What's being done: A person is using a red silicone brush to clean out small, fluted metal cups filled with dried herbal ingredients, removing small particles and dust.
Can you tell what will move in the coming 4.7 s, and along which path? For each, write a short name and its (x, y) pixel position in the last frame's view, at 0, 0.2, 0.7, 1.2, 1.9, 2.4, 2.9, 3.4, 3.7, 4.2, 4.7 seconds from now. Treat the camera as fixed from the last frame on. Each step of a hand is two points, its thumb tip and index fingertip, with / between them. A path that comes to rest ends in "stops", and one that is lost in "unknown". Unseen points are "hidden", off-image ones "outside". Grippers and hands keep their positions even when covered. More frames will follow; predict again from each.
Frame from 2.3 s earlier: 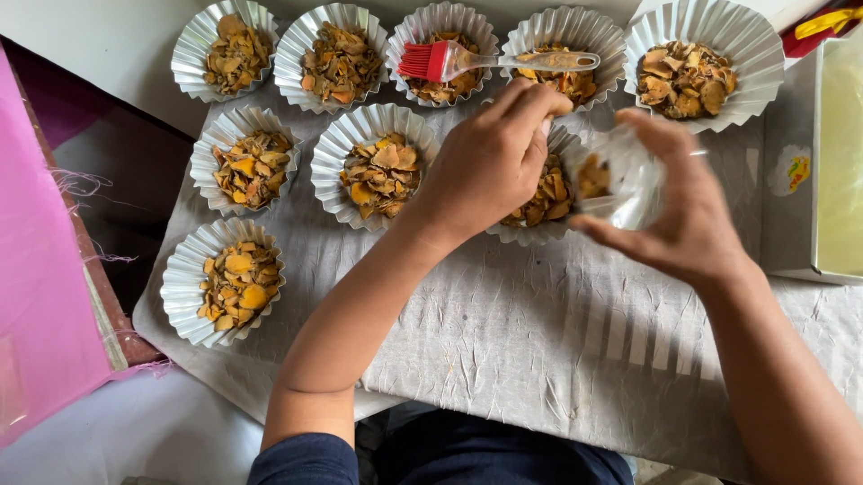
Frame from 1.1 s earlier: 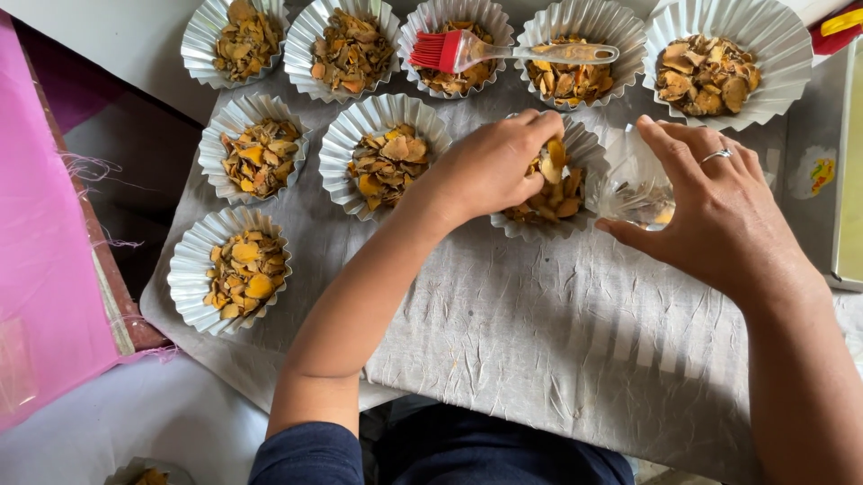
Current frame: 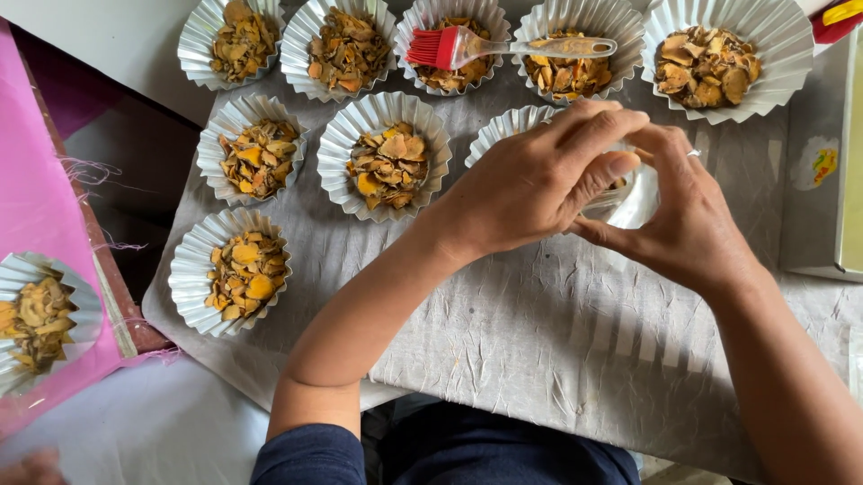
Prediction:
clear plastic pouch: (623, 186) (684, 145) (652, 160) (640, 165) (627, 166) (619, 162) (617, 164) (608, 172) (598, 184) (592, 102) (603, 114)
bunch of dried yellow herbal slices: (614, 182) (567, 198) (559, 184) (563, 179) (552, 134) (594, 145) (600, 158) (594, 173) (578, 171) (589, 117) (599, 123)
left hand: (626, 171)/(644, 125) (598, 136)/(614, 97) (508, 186)/(541, 164) (535, 191)/(544, 162) (558, 131)/(552, 110) (605, 160)/(600, 128) (589, 137)/(601, 110) (594, 158)/(584, 137) (570, 175)/(577, 167) (530, 95)/(520, 95) (543, 109)/(535, 105)
right hand: (580, 228)/(623, 131) (622, 195)/(722, 83) (614, 216)/(669, 90) (609, 219)/(651, 100) (597, 216)/(642, 103) (582, 209)/(643, 105) (574, 212)/(644, 102) (569, 216)/(629, 114) (559, 227)/(600, 133) (676, 136)/(682, 94) (672, 134)/(678, 142)

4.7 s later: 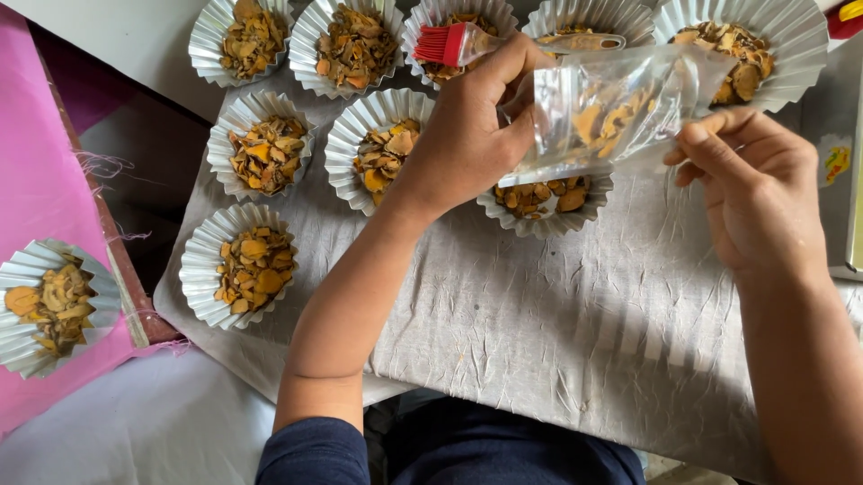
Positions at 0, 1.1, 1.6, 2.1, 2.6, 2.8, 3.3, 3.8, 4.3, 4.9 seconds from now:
clear plastic pouch: (614, 112) (610, 127) (701, 137) (689, 159) (655, 176) (640, 177) (614, 166) (621, 164) (664, 155) (663, 169)
bunch of dried yellow herbal slices: (610, 121) (608, 149) (575, 184) (560, 178) (568, 180) (557, 170) (585, 112) (591, 147) (651, 157) (561, 188)
left hand: (553, 107)/(545, 103) (578, 122)/(596, 112) (572, 151)/(582, 110) (499, 194)/(535, 178) (515, 179)/(552, 169) (524, 172)/(544, 168) (599, 132)/(596, 103) (590, 138)/(613, 121) (574, 169)/(568, 154) (526, 195)/(550, 185)
right hand: (684, 132)/(689, 140) (610, 211)/(755, 65) (646, 169)/(750, 69) (660, 204)/(723, 87) (646, 228)/(665, 110) (629, 230)/(652, 111) (587, 215)/(641, 100) (589, 214)/(645, 100) (646, 205)/(700, 90) (652, 222)/(682, 108)

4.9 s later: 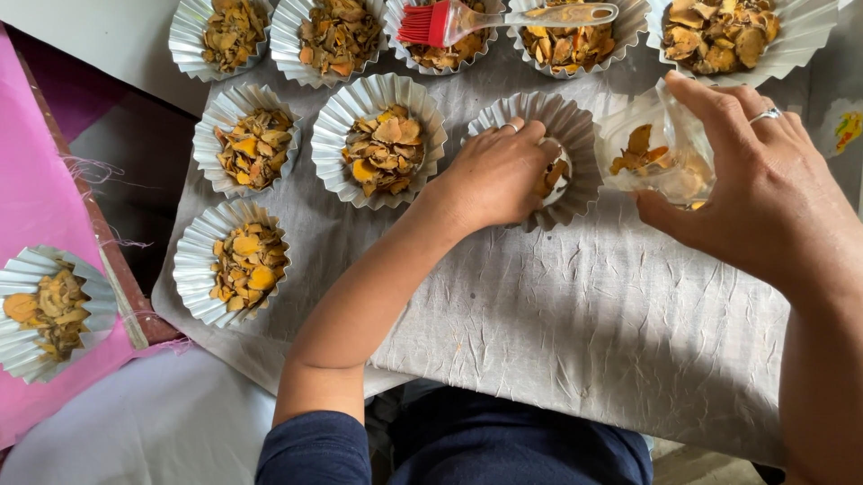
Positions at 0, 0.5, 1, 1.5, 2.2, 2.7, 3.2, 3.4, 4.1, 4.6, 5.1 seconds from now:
clear plastic pouch: (655, 148) (641, 156) (619, 152) (648, 131) (643, 139) (638, 148) (617, 153) (626, 154) (646, 136) (677, 132) (675, 132)
bunch of dried yellow herbal slices: (553, 172) (557, 173) (566, 123) (636, 133) (627, 139) (623, 151) (576, 108) (595, 135) (630, 133) (656, 127) (652, 128)
left hand: (517, 182)/(541, 169) (510, 170)/(553, 162) (576, 144)/(569, 131) (523, 150)/(532, 130) (511, 165)/(538, 150) (504, 169)/(538, 167) (594, 120)/(594, 93) (612, 141)/(627, 77) (592, 105)/(602, 71) (505, 157)/(537, 172) (525, 168)/(539, 162)
right hand: (646, 204)/(674, 82) (634, 210)/(653, 90) (602, 206)/(639, 83) (621, 190)/(691, 56) (626, 199)/(672, 65) (630, 203)/(663, 79) (594, 206)/(639, 84) (598, 204)/(642, 83) (622, 194)/(688, 62) (644, 182)/(726, 50) (641, 182)/(716, 52)

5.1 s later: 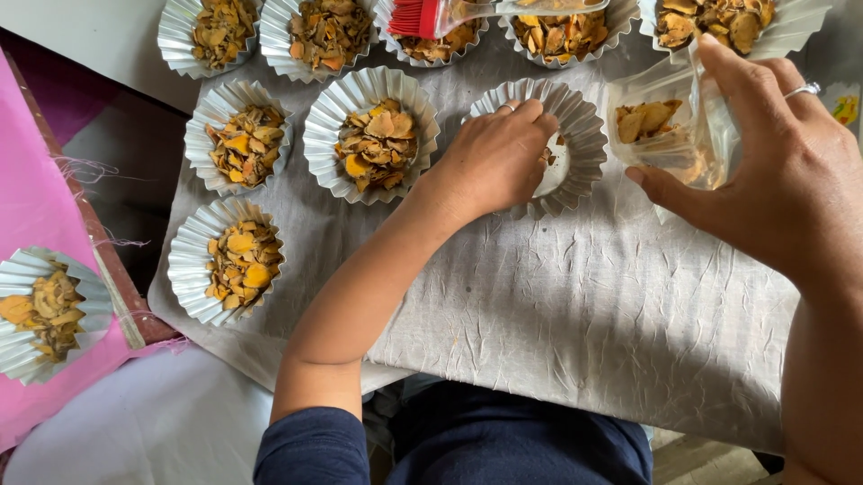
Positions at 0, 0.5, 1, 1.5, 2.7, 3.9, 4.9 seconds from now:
clear plastic pouch: (670, 124) (653, 133) (605, 155) (622, 153) (661, 126) (659, 133) (639, 141)
bunch of dried yellow herbal slices: (647, 120) (630, 134) (571, 153) (599, 146) (640, 123) (637, 131) (615, 142)
left hand: (520, 163)/(535, 156) (503, 160)/(530, 169) (538, 139)/(549, 142) (587, 132)/(615, 100) (540, 146)/(540, 154) (503, 158)/(545, 147) (546, 108)/(545, 117)
right hand: (637, 175)/(712, 41) (633, 192)/(677, 60) (590, 210)/(611, 90) (601, 204)/(633, 72) (632, 174)/(697, 47) (631, 175)/(690, 55) (619, 198)/(659, 69)

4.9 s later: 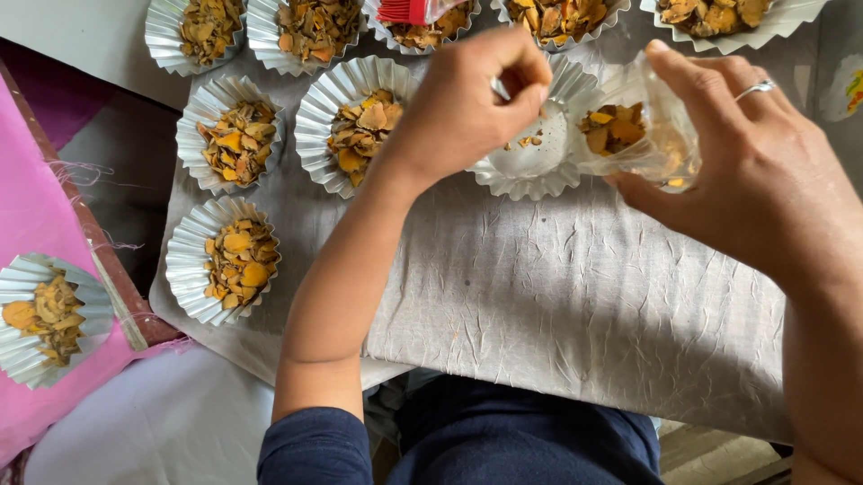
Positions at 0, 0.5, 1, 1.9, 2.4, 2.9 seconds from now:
left hand: (541, 95)/(539, 104) (591, 113)/(626, 70) (494, 135)/(526, 106) (526, 136)/(522, 154) (525, 134)/(532, 144) (503, 114)/(514, 138)
right hand: (619, 187)/(659, 49) (604, 191)/(638, 60) (619, 176)/(673, 38) (626, 180)/(677, 45) stops

